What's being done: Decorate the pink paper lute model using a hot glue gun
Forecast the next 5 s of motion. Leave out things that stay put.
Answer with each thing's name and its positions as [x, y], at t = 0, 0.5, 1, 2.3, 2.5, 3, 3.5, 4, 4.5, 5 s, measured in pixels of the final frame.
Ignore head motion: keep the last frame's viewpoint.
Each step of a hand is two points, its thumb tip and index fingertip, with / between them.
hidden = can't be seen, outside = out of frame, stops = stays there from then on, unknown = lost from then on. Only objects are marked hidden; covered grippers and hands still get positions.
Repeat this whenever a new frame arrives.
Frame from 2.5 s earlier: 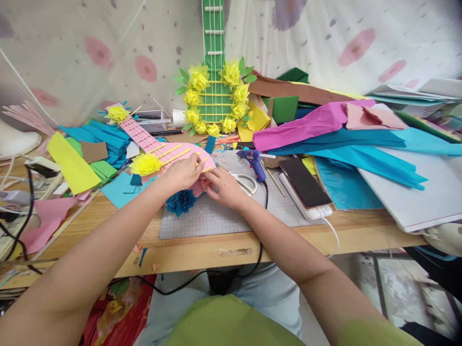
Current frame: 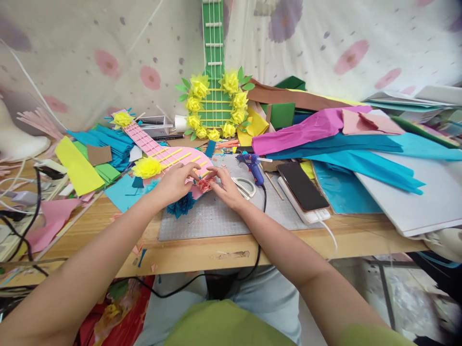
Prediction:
left hand: [190, 182]/[201, 170] [185, 164]/[187, 159] [181, 164]/[178, 162] [187, 172]/[185, 171] [185, 170]/[185, 170] [187, 172]/[185, 170] [184, 170]/[184, 172] [185, 171]/[185, 171] [181, 164]/[181, 164] [181, 164]/[180, 159]
right hand: [211, 182]/[205, 170] [223, 170]/[218, 172] unknown

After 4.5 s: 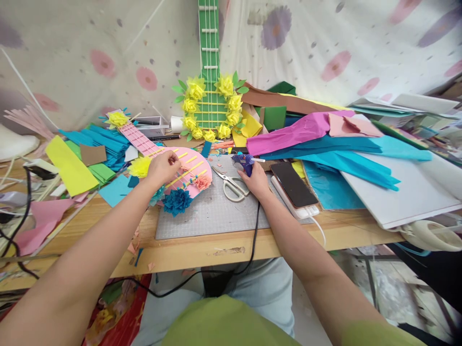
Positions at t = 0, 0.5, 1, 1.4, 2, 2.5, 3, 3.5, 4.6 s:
blue hot glue gun: [245, 161] [245, 161] [245, 161] [245, 161] [244, 161] [218, 162] [214, 162] [214, 161] [247, 158]
small paper leaf piece: hidden hidden hidden hidden hidden [187, 172] [188, 171] [189, 172] [175, 159]
left hand: [178, 164]/[178, 164] [178, 164]/[177, 159] [183, 169]/[180, 167] [176, 162]/[176, 163] [178, 169]/[177, 161] [187, 173]/[185, 175] [188, 174]/[187, 176] [186, 175]/[187, 175] [179, 161]/[176, 163]
right hand: [239, 171]/[246, 164] [239, 171]/[247, 164] [240, 171]/[247, 164] [239, 171]/[246, 168] [241, 167]/[246, 166] [212, 171]/[218, 173] [207, 170]/[213, 171] [207, 169]/[211, 167] [240, 162]/[244, 163]

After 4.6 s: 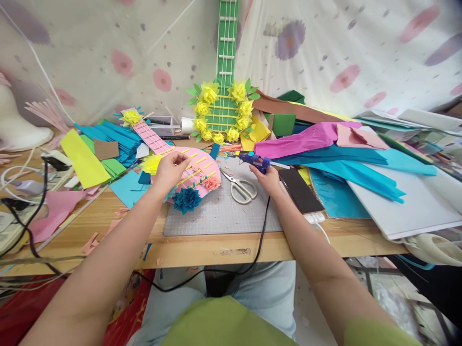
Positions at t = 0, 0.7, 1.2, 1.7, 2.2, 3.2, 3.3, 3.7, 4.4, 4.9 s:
small paper leaf piece: [188, 159] [180, 161] [176, 161] [202, 185] [235, 186] [221, 192] [219, 194] [211, 193] hidden hidden
left hand: [192, 161]/[189, 163] [189, 159]/[186, 160] [182, 160]/[180, 162] [202, 188]/[195, 180] [208, 183]/[196, 174] [207, 189]/[215, 178] [208, 185]/[216, 178] [209, 183]/[210, 179] [211, 185]/[206, 182] [206, 189]/[210, 177]
right hand: [249, 165]/[252, 166] [251, 170]/[256, 170] [251, 174]/[257, 172] [258, 180]/[270, 179] [235, 188]/[241, 193] [222, 190]/[229, 195] [218, 193]/[224, 197] [209, 193]/[214, 197] [210, 188]/[211, 191] [215, 194]/[211, 189]

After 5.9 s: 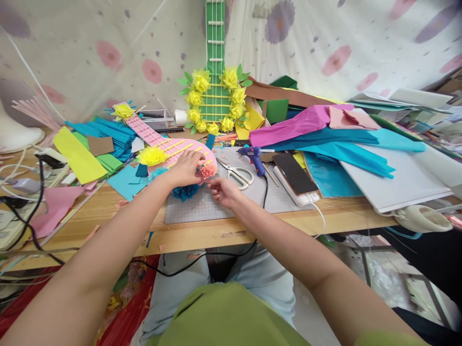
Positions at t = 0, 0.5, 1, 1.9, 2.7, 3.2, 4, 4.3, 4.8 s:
blue hot glue gun: [253, 156] [253, 156] [253, 156] [253, 156] [251, 154] [251, 154] [251, 149] [243, 153] [229, 160]
left hand: [198, 178]/[204, 162] [198, 176]/[206, 161] [200, 174]/[208, 161] [187, 149]/[186, 153] [206, 160]/[210, 160] [203, 160]/[207, 161] [205, 158]/[198, 157] [201, 157]/[196, 157] [201, 159]/[197, 163]
right hand: [211, 184]/[207, 181] [218, 184]/[209, 182] [215, 187]/[206, 180] [259, 173]/[256, 175] [249, 165]/[254, 159] [250, 166]/[253, 159] [245, 156]/[249, 159] [237, 161]/[237, 164] [223, 169]/[223, 166]

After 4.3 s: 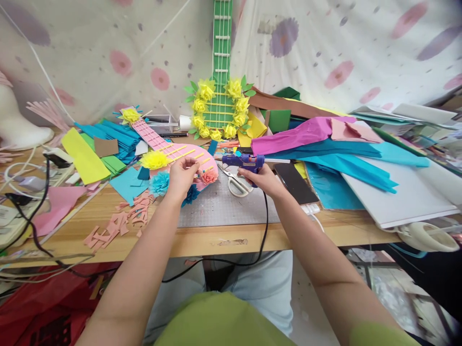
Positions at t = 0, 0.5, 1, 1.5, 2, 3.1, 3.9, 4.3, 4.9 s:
blue hot glue gun: [244, 161] [230, 168] [229, 167] [231, 166] [235, 164] [250, 161] stops
small paper leaf piece: [199, 165] [201, 167] [201, 168] [202, 168] [200, 169] [202, 164] [219, 172] [224, 182] [218, 187]
left hand: [203, 163]/[198, 163] [203, 165]/[199, 168] [203, 166]/[197, 169] [202, 168]/[198, 171] [202, 169]/[198, 171] [206, 173]/[202, 163] [213, 180]/[225, 161] [211, 174]/[224, 161] [211, 175]/[216, 173]
right hand: [238, 169]/[238, 172] [224, 176]/[224, 173] [223, 176]/[222, 171] [224, 175]/[224, 171] [227, 173]/[226, 169] [244, 167]/[252, 164] [219, 183]/[218, 170] [223, 183]/[228, 173] [222, 190]/[221, 187]

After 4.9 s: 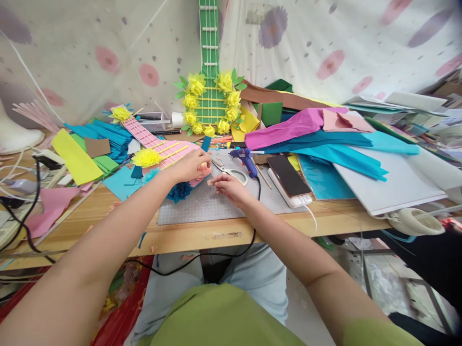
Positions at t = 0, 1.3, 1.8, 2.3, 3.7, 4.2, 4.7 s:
pink paper lute model: [167, 153] [167, 153] [167, 153] [167, 153] [172, 155] [164, 157] [173, 162]
left hand: [203, 170]/[209, 169] [202, 176]/[203, 178] [199, 181]/[202, 177] [198, 177]/[204, 170] [165, 149]/[162, 153] [142, 152]/[137, 157] [147, 139]/[140, 143]
right hand: [214, 185]/[213, 182] [208, 190]/[202, 181] [211, 190]/[207, 180] [215, 188]/[208, 179] [207, 158]/[208, 162] [202, 159]/[202, 160] [201, 182]/[206, 174]

